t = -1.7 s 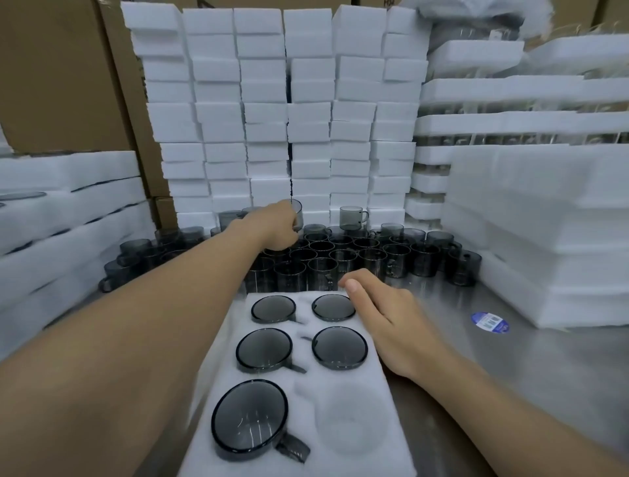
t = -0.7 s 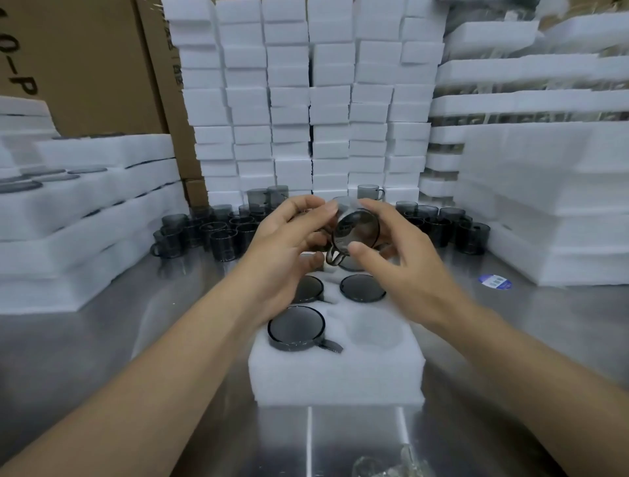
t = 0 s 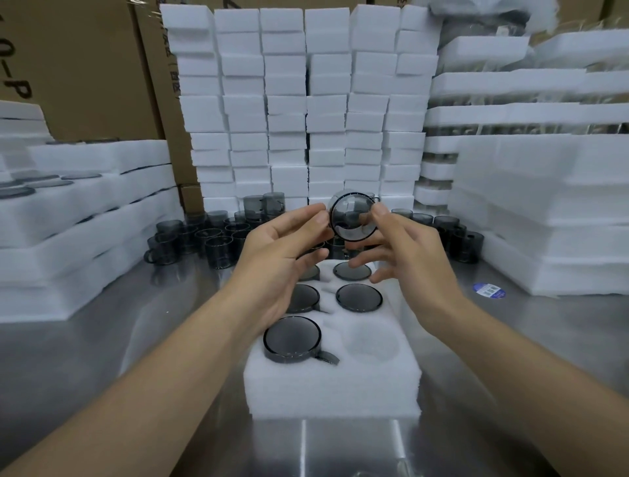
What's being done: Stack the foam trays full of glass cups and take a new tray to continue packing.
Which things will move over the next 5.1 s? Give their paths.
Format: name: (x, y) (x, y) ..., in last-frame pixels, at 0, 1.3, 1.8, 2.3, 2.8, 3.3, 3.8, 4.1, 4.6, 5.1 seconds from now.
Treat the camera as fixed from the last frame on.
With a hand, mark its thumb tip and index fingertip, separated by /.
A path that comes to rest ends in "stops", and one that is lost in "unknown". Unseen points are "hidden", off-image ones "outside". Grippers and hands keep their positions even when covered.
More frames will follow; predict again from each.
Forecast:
black glass cup: (353, 216) (349, 221) (334, 223) (357, 227) (344, 223) (359, 223) (334, 232) (341, 268) (368, 315) (372, 322)
left hand: (323, 216)/(325, 206) (320, 222)/(316, 202) (299, 205)/(309, 204) (301, 205)/(330, 220) (324, 196)/(354, 222) (298, 206)/(323, 219) (309, 217)/(321, 220) (303, 228)/(323, 233) (324, 246)/(335, 237) (321, 249)/(334, 240)
right hand: (376, 201)/(352, 220) (350, 250)/(357, 198) (327, 255)/(350, 192) (341, 253)/(358, 208) (327, 256)/(357, 186) (340, 247)/(365, 177) (338, 240)/(349, 189) (351, 263)/(333, 253) (373, 317)/(346, 298) (393, 340)/(354, 310)

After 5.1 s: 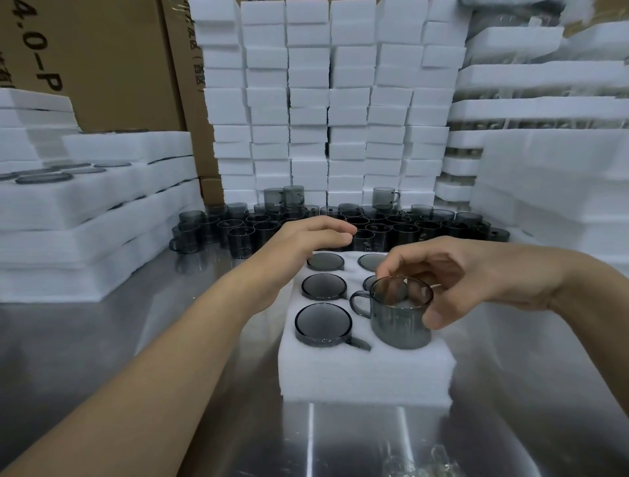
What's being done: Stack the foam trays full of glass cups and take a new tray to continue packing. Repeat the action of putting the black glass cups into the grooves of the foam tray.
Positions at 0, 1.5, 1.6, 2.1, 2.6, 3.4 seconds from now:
white foam tray filled with cups: (362, 332) (362, 332) (362, 332) (362, 332) (360, 280) (346, 181)
black glass cup: (401, 312) (397, 326) (397, 327) (398, 328) (401, 309) (361, 191)
left hand: (351, 238)/(362, 230) (351, 248)/(363, 242) (351, 248)/(362, 242) (310, 242)/(276, 297) (349, 223)/(350, 247) (293, 170)/(295, 176)
right hand: (426, 328)/(385, 298) (414, 336)/(382, 303) (412, 340)/(381, 308) (391, 278)/(443, 291) (399, 269)/(426, 325) (421, 193)/(384, 236)

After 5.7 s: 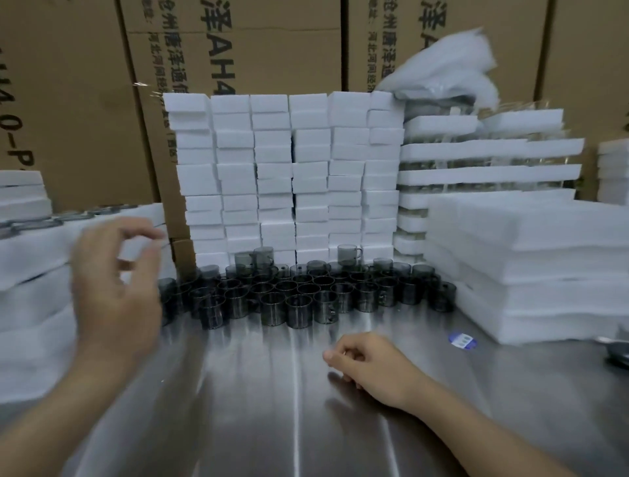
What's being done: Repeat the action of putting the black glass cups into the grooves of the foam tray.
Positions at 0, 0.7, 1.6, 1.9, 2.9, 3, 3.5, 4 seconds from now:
white foam tray: (541, 224) (541, 224) (428, 235) (318, 367) (315, 373) (312, 366) (320, 389) (323, 401)
left hand: (179, 272)/(192, 262) (316, 348)/(321, 353) (293, 318)/(303, 321) (259, 299)/(265, 296) (253, 310)/(261, 317) (246, 308)/(256, 313) (244, 306)/(258, 318) (226, 308)/(221, 326)
right hand: (323, 351)/(336, 369) (512, 236)/(551, 195) (386, 267)/(404, 251) (268, 366)/(277, 341) (368, 299)/(368, 336) (369, 300)/(368, 331) (372, 303)/(375, 349) (341, 272)/(339, 269)

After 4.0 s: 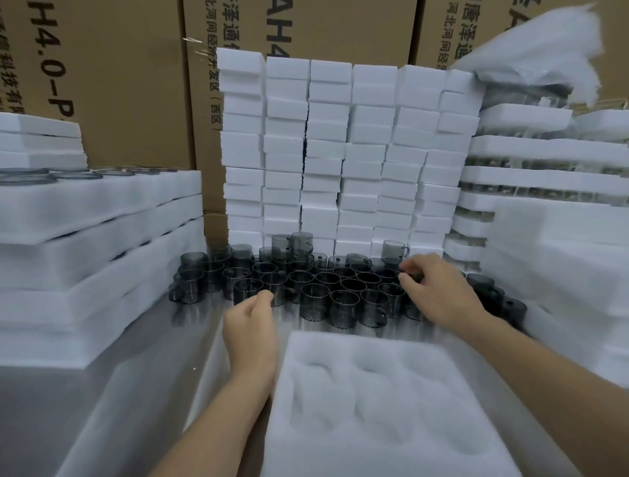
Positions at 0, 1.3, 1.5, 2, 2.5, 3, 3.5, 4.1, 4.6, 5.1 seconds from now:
black glass cup: (393, 254) (372, 306) (374, 304) (382, 296) (381, 297) (389, 297) (390, 295) (402, 282) (402, 270) (398, 270)
left hand: (270, 296)/(266, 317) (326, 287)/(330, 298) (361, 329)/(371, 266) (382, 330)/(371, 260) (359, 318)/(379, 274) (365, 319)/(376, 250) (381, 328)/(381, 252) (396, 318)/(378, 236) (391, 311)/(369, 229) (389, 291)/(373, 249)
right hand: (401, 272)/(397, 268) (362, 328)/(389, 323) (374, 330)/(393, 317) (376, 331)/(390, 273) (386, 329)/(395, 274) (381, 328)/(395, 272) (381, 328)/(395, 270) (400, 315)/(416, 259) (403, 304)/(438, 249) (421, 291)/(426, 254)

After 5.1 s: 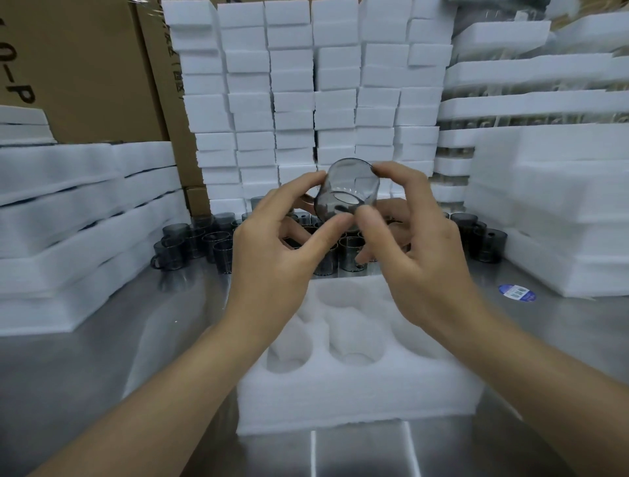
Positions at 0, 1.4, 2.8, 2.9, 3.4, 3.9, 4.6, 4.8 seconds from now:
white foam tray: (356, 352) (356, 352) (356, 352) (356, 352) (305, 337) (296, 329) stops
black glass cup: (347, 191) (364, 209) (355, 220) (352, 222) (370, 250) (349, 295) stops
left hand: (339, 212)/(320, 174) (314, 201)/(337, 217) (337, 217)/(346, 231) (332, 210)/(345, 231) (305, 323)/(320, 262) (292, 316)/(306, 260) stops
right hand: (366, 205)/(373, 171) (351, 229)/(372, 182) (334, 245)/(338, 207) (352, 221)/(347, 211) (360, 247)/(390, 260) (329, 301)/(371, 308) (325, 295)/(320, 271) (339, 288)/(329, 270)

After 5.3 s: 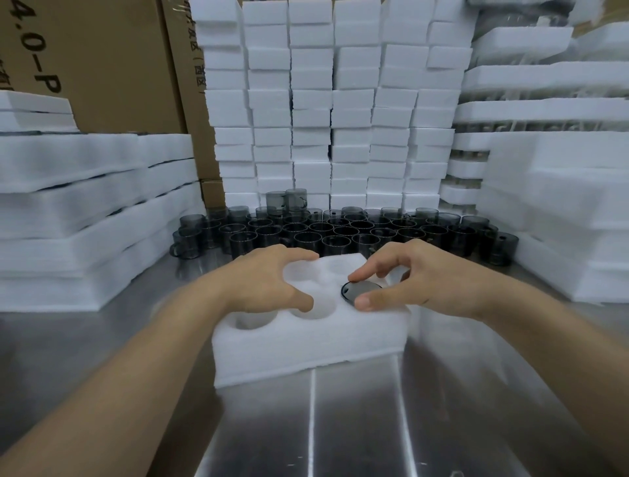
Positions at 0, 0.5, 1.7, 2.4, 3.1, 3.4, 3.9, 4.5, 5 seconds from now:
white foam tray: (312, 318) (310, 319) (325, 322) stops
black glass cup: (363, 293) (378, 302) stops
black glass cup: (296, 201) (296, 201) (296, 201) (309, 199) (239, 237) (314, 187) (361, 239) (374, 216) (370, 204)
left hand: (310, 304)/(322, 253) (313, 302)/(325, 252) (287, 198)/(291, 189) (295, 192)/(295, 198) (241, 234)/(256, 211) (313, 170)/(322, 152) (355, 239)/(371, 222) (377, 245)/(364, 184) (374, 233)/(355, 174)
right hand: (361, 303)/(351, 282) (364, 268)/(360, 271) (406, 271)/(410, 273) (405, 271)/(407, 273) (408, 275)/(409, 276) (411, 266)/(411, 266) (363, 246)/(366, 211) (371, 251)/(378, 188) (372, 235)/(384, 173)

